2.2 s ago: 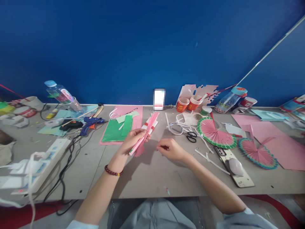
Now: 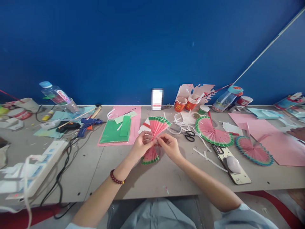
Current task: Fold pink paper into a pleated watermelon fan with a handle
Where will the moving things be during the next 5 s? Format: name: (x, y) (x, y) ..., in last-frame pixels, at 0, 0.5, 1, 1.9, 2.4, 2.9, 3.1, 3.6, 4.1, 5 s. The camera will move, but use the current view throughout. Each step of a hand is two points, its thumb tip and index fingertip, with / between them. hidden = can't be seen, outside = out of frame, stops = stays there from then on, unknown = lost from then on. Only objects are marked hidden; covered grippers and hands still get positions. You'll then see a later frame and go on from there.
pleated pink paper with green edges: (152, 140) (147, 138) (142, 131) (153, 135) (152, 141) (150, 139) (149, 140) (144, 136) (138, 134) (137, 132)
pleated pink paper with green edges: (155, 138) (153, 135) (146, 133) (157, 134) (155, 140) (153, 139) (151, 140) (147, 136) (140, 134) (140, 132)
round pink paper fan with blue rim: (254, 150) (254, 150) (254, 150) (254, 150) (254, 150) (259, 144) (261, 141) (165, 128) (160, 131) (161, 130)
left hand: (157, 140)/(151, 136) (152, 141)/(151, 133) (146, 133)/(146, 131) (158, 134)/(160, 133) (158, 139)/(159, 138) (156, 138)/(157, 137) (155, 140)/(154, 138) (154, 136)/(147, 135) (147, 129)/(143, 135) (146, 129)/(141, 135)
right hand: (158, 139)/(158, 141) (173, 128)/(172, 130) (183, 120)/(184, 120) (158, 132)/(155, 133) (236, 135)/(235, 132) unknown

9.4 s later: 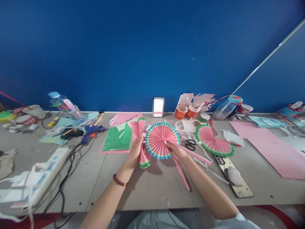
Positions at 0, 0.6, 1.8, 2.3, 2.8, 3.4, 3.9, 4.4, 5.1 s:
pleated pink paper with green edges: (139, 142) (139, 142) (148, 143) (149, 143) (150, 144) (154, 148) (154, 150) (154, 152) (157, 153)
pleated pink paper with green edges: (142, 142) (142, 142) (151, 143) (151, 143) (153, 144) (157, 149) (159, 154) (165, 154) (162, 153)
round pink paper fan with blue rim: (163, 141) (163, 140) (234, 145) hidden hidden (226, 141) stops
left hand: (143, 135)/(148, 137) (147, 139)/(145, 143) (150, 139)/(152, 139) (151, 139)/(153, 139) (153, 141)/(155, 140) (156, 144)/(161, 144) (155, 143)/(163, 153) (157, 144)/(160, 148) (158, 146)/(165, 146)
right hand: (164, 142)/(159, 140) (164, 141)/(160, 138) (233, 144)/(230, 149) unknown

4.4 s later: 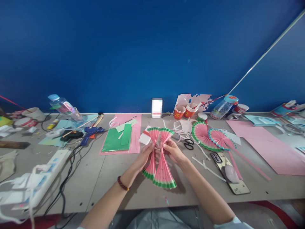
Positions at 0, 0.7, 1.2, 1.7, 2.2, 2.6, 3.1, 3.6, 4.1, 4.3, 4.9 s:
pleated pink paper with green edges: (152, 151) (155, 152) (155, 152) (155, 152) (156, 153) stops
left hand: (156, 144)/(159, 148) (157, 146)/(163, 146) (155, 145)/(163, 148) (157, 146)/(161, 153) (160, 149)/(161, 155) (159, 150)/(161, 158) (159, 148)/(160, 153) (161, 149)/(163, 155) (162, 150)/(164, 157) stops

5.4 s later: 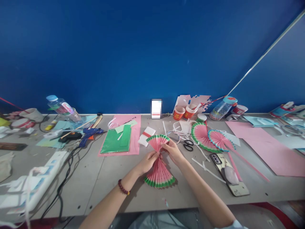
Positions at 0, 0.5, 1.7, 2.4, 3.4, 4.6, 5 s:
pleated pink paper with green edges: (157, 155) (156, 154) (156, 151) hidden (150, 145) (154, 148) (155, 150)
pleated pink paper with green edges: (161, 155) (160, 154) (160, 151) (161, 150) (157, 146) (158, 148) (160, 150)
left hand: (161, 151)/(162, 158) (160, 150)/(161, 156) (159, 148)/(164, 150) unknown
right hand: (161, 143)/(162, 143) (159, 147)/(159, 149) (158, 146)/(157, 152) (160, 144)/(161, 149) (164, 139)/(166, 140) (158, 147)/(160, 144) (160, 144)/(161, 144)

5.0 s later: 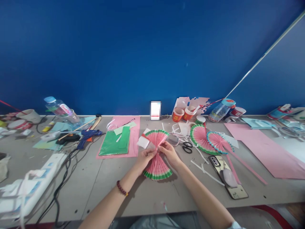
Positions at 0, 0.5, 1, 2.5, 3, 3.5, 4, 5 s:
pleated pink paper with green edges: (154, 152) (154, 151) (155, 151) (148, 151) (142, 146) (136, 138) stops
pleated pink paper with green edges: (159, 152) (159, 151) (159, 151) (162, 158) (168, 151) (167, 153) (168, 154) (165, 158)
left hand: (157, 152)/(158, 151) (157, 151)/(159, 151) (156, 151)/(158, 150) (150, 146)/(153, 146) (145, 140)/(146, 139) (138, 135)/(138, 137) (164, 153)/(162, 150) (169, 167)/(167, 167)
right hand: (159, 147)/(160, 146) (159, 146)/(160, 143) (160, 146)/(161, 143) (161, 152)/(161, 146) (166, 144)/(162, 142) (167, 140)/(159, 140) (168, 140)/(163, 144) (165, 142)/(156, 144)

